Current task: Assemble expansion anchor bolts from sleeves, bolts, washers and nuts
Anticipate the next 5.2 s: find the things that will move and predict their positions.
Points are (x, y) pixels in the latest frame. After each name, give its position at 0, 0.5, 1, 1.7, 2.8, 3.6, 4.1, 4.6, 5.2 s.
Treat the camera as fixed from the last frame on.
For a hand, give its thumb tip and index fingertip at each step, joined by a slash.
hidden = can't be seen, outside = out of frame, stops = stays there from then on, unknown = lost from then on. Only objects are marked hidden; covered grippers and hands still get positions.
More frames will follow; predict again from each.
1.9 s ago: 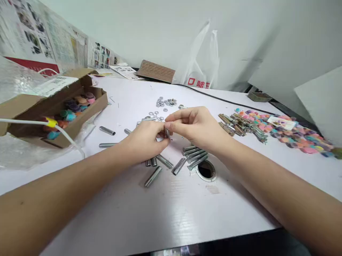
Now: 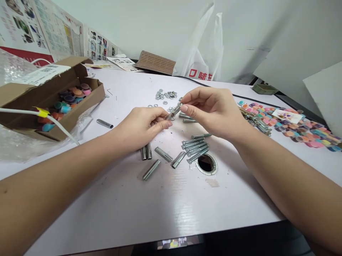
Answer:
silver anchor bolt: (173, 114) (169, 119) (164, 116) (162, 104) (164, 115) (167, 118) (175, 118) (184, 119) (163, 96)
silver expansion sleeve: (174, 113) (176, 122) (171, 116) (186, 106) (179, 119) (179, 121) (185, 120) (180, 121) (161, 100)
flat silver washer: (181, 102) hidden hidden (202, 144) stops
left hand: (171, 124)/(170, 122) (168, 110)/(166, 123) (167, 107)/(163, 123) (152, 95)/(154, 107) (163, 106)/(162, 112) (169, 112)/(167, 122) (175, 115)/(175, 126) (176, 125)/(177, 121) (165, 112)/(168, 113)
right hand: (178, 112)/(181, 107) (172, 109)/(170, 118) (172, 117)/(168, 118) (189, 97)/(190, 105) (173, 117)/(171, 118) (172, 126)/(178, 122) (163, 120)/(174, 107) (202, 78)/(184, 101) (215, 112)/(219, 113)

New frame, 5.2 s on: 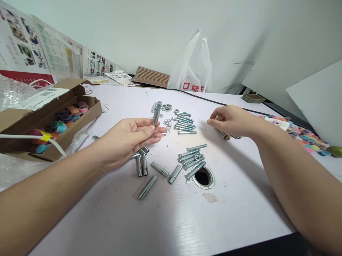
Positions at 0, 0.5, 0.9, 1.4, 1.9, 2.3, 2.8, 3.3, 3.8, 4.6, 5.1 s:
silver anchor bolt: (157, 112) (146, 110) (149, 113) (163, 126) (160, 125) (156, 119) (157, 123) (157, 122) (145, 114) (145, 113) (149, 114)
silver expansion sleeve: (156, 117) (148, 115) (150, 119) (160, 129) (158, 128) (154, 122) (155, 125) (156, 125) (144, 117) (144, 116) (149, 118)
flat silver washer: (198, 157) (198, 157) (197, 155) (183, 120) (168, 115) (156, 115) (158, 119) (159, 118) (146, 109) (145, 109) (150, 111)
left hand: (159, 127)/(163, 128) (157, 125)/(159, 123) (162, 128)/(160, 129) (161, 139)/(160, 136) (160, 136)/(158, 139) (159, 132)/(158, 131) (158, 133)/(159, 131) (159, 135)/(157, 139) (149, 127)/(148, 130) (149, 126)/(148, 127) (151, 130)/(151, 130)
right hand: (209, 123)/(213, 124) (210, 125)/(213, 125) (198, 165)/(195, 156) (180, 126)/(186, 133) (167, 110)/(172, 124) (172, 133)/(173, 133) (169, 132)/(171, 135) (167, 108)/(171, 118) (164, 127)/(165, 127) (166, 123)/(168, 124) (168, 122)/(167, 124)

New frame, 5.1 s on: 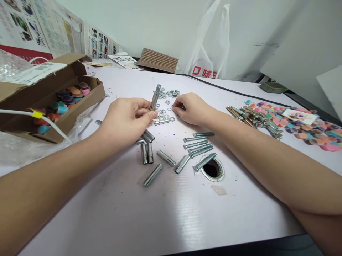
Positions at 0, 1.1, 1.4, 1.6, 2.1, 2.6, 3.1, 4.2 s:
silver anchor bolt: (156, 97) (157, 99) (158, 99) (158, 100) (155, 99) (155, 100) (157, 104) (151, 91)
silver expansion sleeve: (154, 102) (156, 103) (157, 104) (156, 104) (154, 103) (154, 104) (156, 107) (150, 96)
flat silver washer: (157, 93) (158, 94) (159, 95) (159, 95) (156, 95) (156, 96) (158, 100) (151, 86)
small split lock washer: (173, 108) (170, 108) (171, 108) (173, 101) (162, 90) (161, 89) (158, 91) (151, 84)
left hand: (157, 115)/(156, 116) (159, 116)/(158, 117) (161, 118)/(160, 117) (160, 117)/(160, 117) (159, 117)/(157, 119) (159, 117)/(157, 122) (157, 119)/(156, 125) (155, 109)/(154, 112)
right hand: (175, 109)/(173, 111) (173, 108)/(172, 111) (175, 108)/(175, 113) (177, 101)/(175, 105) (167, 91)/(160, 91) (164, 87)/(157, 89) (164, 88)/(154, 92) (179, 93)/(178, 89)

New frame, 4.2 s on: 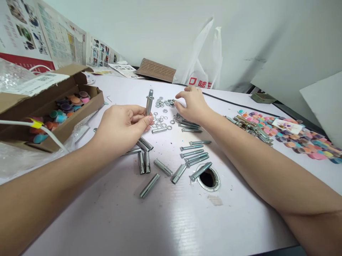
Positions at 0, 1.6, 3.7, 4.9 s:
silver anchor bolt: (150, 102) (152, 106) (156, 116) (157, 112)
silver expansion sleeve: (149, 107) (151, 110) (154, 118) (154, 114)
flat silver washer: (150, 97) (152, 101) (160, 113) (160, 109)
silver hex nut: (173, 102) hidden (162, 110) (163, 107)

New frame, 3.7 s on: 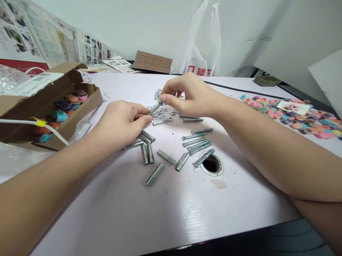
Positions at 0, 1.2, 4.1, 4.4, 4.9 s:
silver anchor bolt: (156, 107) (156, 104) (242, 105) (236, 110) hidden
silver expansion sleeve: (154, 110) (154, 106) (244, 106) (238, 111) hidden
right hand: (158, 101)/(168, 104) (164, 80)/(169, 104) (242, 106)/(244, 109) (237, 115)/(237, 112) (216, 130)/(211, 129)

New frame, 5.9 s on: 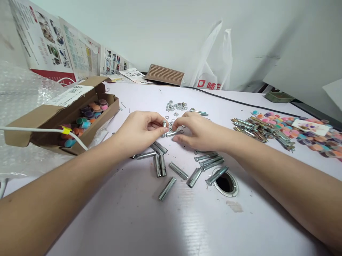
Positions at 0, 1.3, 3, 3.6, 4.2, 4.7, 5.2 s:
silver anchor bolt: (175, 133) (171, 121) (150, 100) (163, 109) (172, 109) (171, 109) (161, 95)
silver expansion sleeve: (165, 124) (184, 115) (151, 97) (163, 110) (170, 112) (169, 112) (161, 99)
flat silver washer: hidden hidden hidden (181, 130) (176, 99) (173, 103) (161, 90)
left hand: (170, 129)/(169, 128) (163, 128)/(165, 130) (164, 114)/(164, 106) (176, 125)/(173, 121) (173, 127)/(169, 134) (172, 126)/(170, 135) (174, 114)/(171, 121)
right hand: (176, 135)/(174, 131) (184, 120)/(181, 120) (181, 102)/(181, 102) (183, 132)/(186, 132) (173, 98)/(180, 105) (168, 100)/(175, 108) (186, 124)/(187, 120)

